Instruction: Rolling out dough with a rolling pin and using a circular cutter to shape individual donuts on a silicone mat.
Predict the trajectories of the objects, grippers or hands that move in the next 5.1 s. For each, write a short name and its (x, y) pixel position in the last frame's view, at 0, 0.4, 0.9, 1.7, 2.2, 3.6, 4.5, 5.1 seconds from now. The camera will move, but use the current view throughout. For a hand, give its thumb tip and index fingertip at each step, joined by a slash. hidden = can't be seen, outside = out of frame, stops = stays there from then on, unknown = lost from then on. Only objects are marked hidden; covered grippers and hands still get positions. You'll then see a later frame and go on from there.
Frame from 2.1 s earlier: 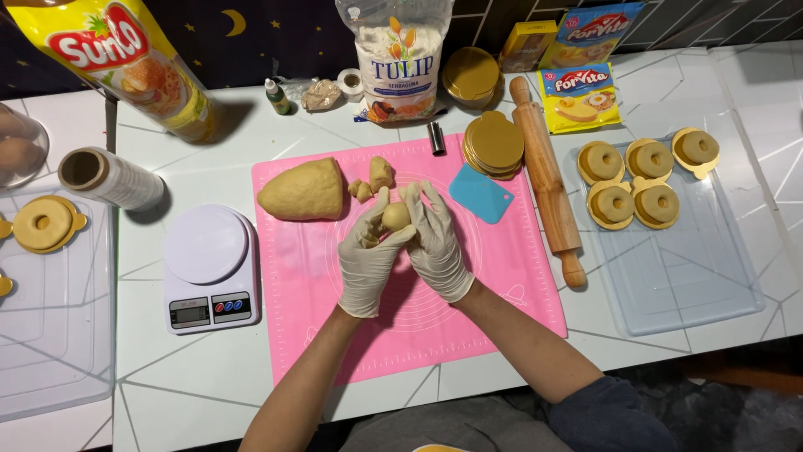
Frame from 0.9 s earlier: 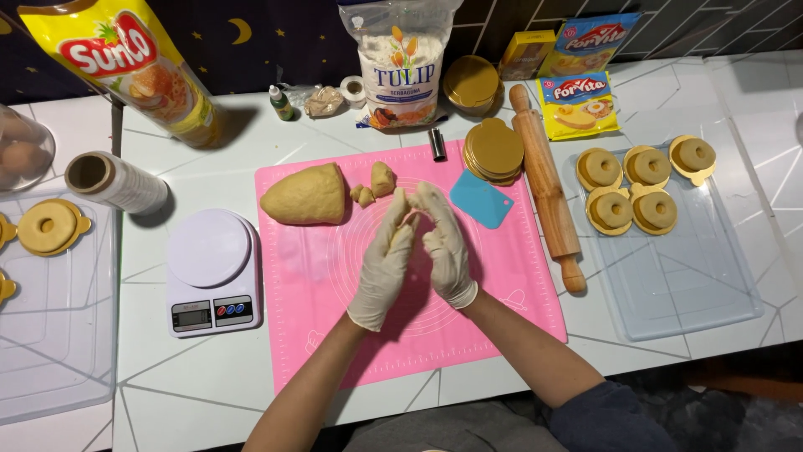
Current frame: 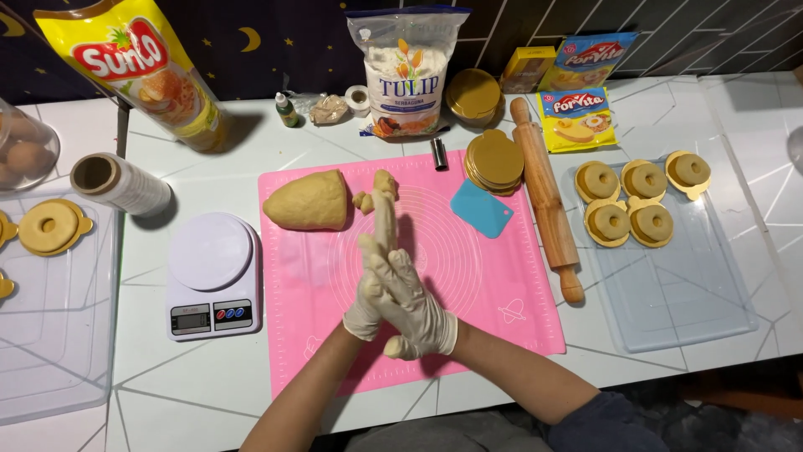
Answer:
small round piece of dough: hidden (395, 280) (389, 281) (389, 240) (398, 236) (405, 228) (418, 229) (410, 259)
left hand: (390, 244)/(404, 210) (383, 249)/(388, 192) (347, 251)/(365, 196) (377, 214)/(383, 192) (388, 215)/(398, 199) (403, 227)/(397, 214) (393, 223)/(398, 204) (408, 267)/(401, 236)
right hand: (389, 349)/(370, 276) (403, 297)/(396, 231) (397, 311)/(386, 243) (384, 269)/(392, 214) (391, 255)/(397, 220) (400, 245)/(416, 204) (402, 253)/(415, 206) (411, 281)/(413, 237)

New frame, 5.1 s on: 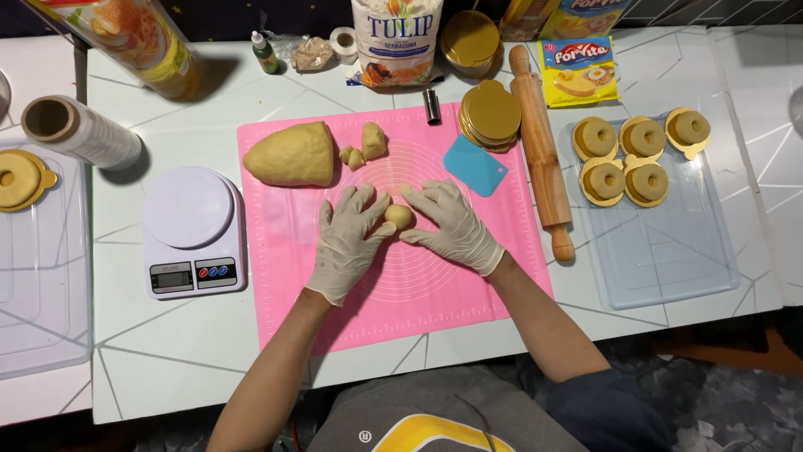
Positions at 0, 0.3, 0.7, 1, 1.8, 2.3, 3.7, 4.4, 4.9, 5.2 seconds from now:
left hand: (397, 226)/(390, 194) (370, 218)/(376, 191) (359, 217)/(373, 193) (357, 220)/(373, 192) (421, 250)/(406, 206) (394, 228)/(387, 189) (421, 248)/(404, 205) (428, 244)/(406, 199) (382, 224)/(374, 185) (365, 224)/(372, 185)
right hand: (400, 240)/(402, 194) (413, 218)/(403, 187) (418, 229)/(390, 202) (422, 230)/(393, 197) (441, 198)/(423, 172) (440, 198)/(422, 174) (435, 195)/(424, 171) (432, 195)/(421, 175) (409, 214)/(404, 182) (397, 233)/(388, 198)

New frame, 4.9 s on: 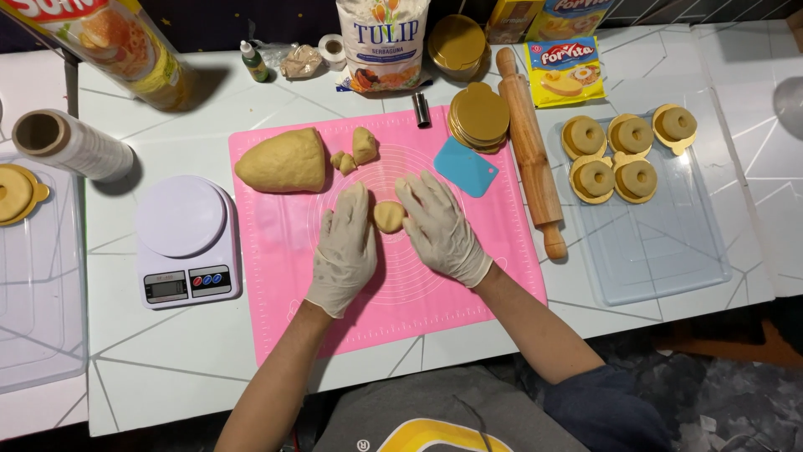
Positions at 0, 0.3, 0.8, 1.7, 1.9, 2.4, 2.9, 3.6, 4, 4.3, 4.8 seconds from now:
left hand: (376, 229)/(367, 190) (359, 229)/(365, 190) (370, 238)/(371, 194) (388, 232)/(371, 197) (390, 231)/(369, 193) (387, 237)/(369, 193) (355, 238)/(365, 195) (351, 244)/(366, 194) (388, 247)/(389, 202) (419, 259)/(397, 212) (428, 256)/(406, 206)
right hand: (402, 218)/(395, 187) (391, 237)/(381, 203) (376, 254)/(370, 214) (404, 223)/(395, 192) (398, 228)/(389, 193) (394, 228)/(381, 194) (390, 238)/(377, 203) (377, 260)/(371, 216) (438, 197)/(420, 176) stops

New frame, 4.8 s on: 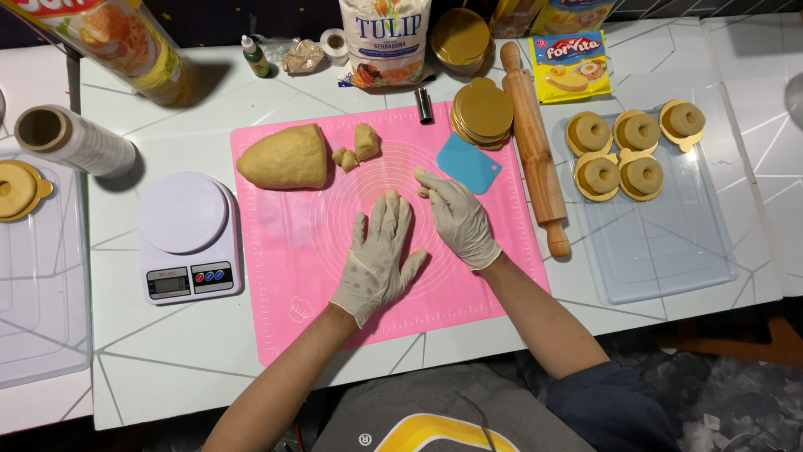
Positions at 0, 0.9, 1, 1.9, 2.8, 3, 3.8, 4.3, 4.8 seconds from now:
left hand: (429, 252)/(407, 201) (389, 216)/(361, 183) (390, 217)/(360, 184) (388, 219)/(372, 190) (387, 212)/(375, 184) (391, 215)/(375, 185) (388, 211)/(377, 186) (378, 208)/(379, 198) (384, 214)/(370, 185)
right hand: (434, 193)/(416, 174) (398, 219)/(381, 192) (398, 220)/(382, 191) (417, 213)/(410, 185) (430, 202)/(419, 189) (431, 205)/(417, 185) (391, 232)/(388, 192) (393, 233)/(400, 181) (401, 218)/(392, 189)

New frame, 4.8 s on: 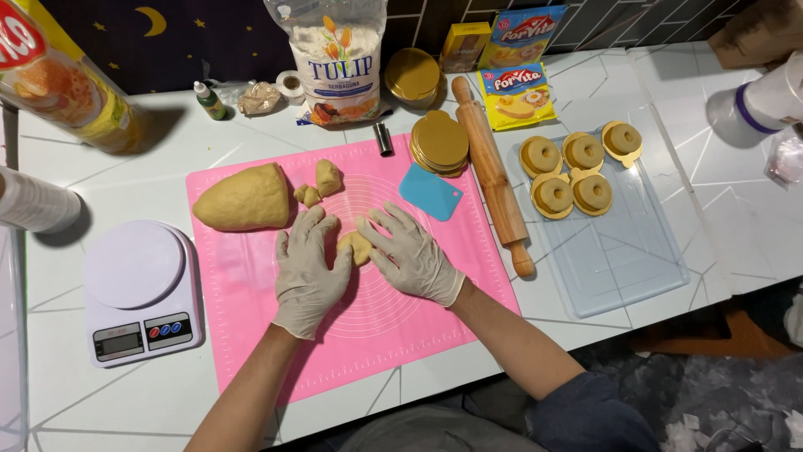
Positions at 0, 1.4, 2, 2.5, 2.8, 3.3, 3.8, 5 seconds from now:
left hand: (350, 247)/(334, 219) (328, 245)/(337, 227) (338, 239)/(340, 223) (353, 247)/(332, 211) (332, 246)/(328, 215) (320, 245)/(328, 217) (328, 240)/(336, 219) (393, 283)/(366, 234)
right hand: (367, 250)/(356, 222) (383, 244)/(363, 221) (381, 241)/(362, 221) (361, 253)/(345, 225) (355, 263)/(340, 232) (342, 281)/(332, 244) (344, 298)/(339, 253) (392, 268)/(389, 233)

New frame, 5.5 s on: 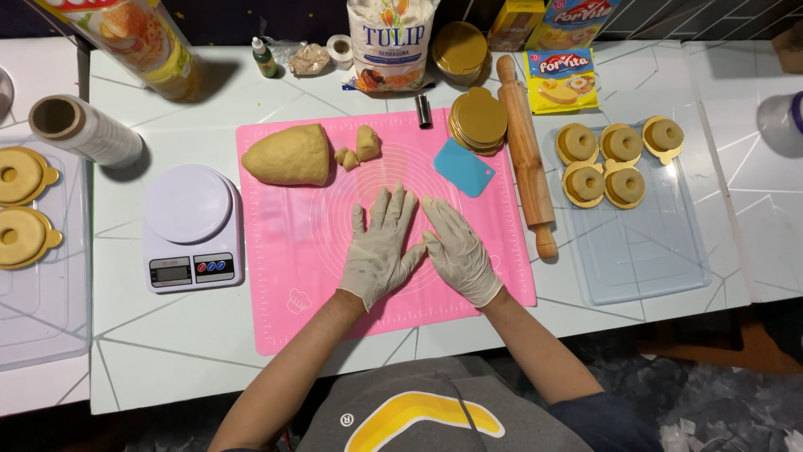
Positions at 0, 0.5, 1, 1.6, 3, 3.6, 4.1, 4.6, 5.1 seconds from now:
left hand: (426, 246)/(412, 197) (389, 233)/(366, 196) (382, 235)/(363, 195) (377, 231)/(354, 189) (389, 255)/(366, 191) (394, 245)/(366, 189) (391, 239)/(368, 193) (388, 241)/(364, 193) (382, 240)/(360, 193)
right hand: (425, 235)/(423, 203) (394, 237)/(396, 197) (379, 234)/(378, 193) (379, 237)/(365, 206) (369, 256)/(363, 212) (391, 249)/(395, 206) (388, 237)/(394, 192) (379, 232)/(378, 193) (370, 242)/(372, 197)

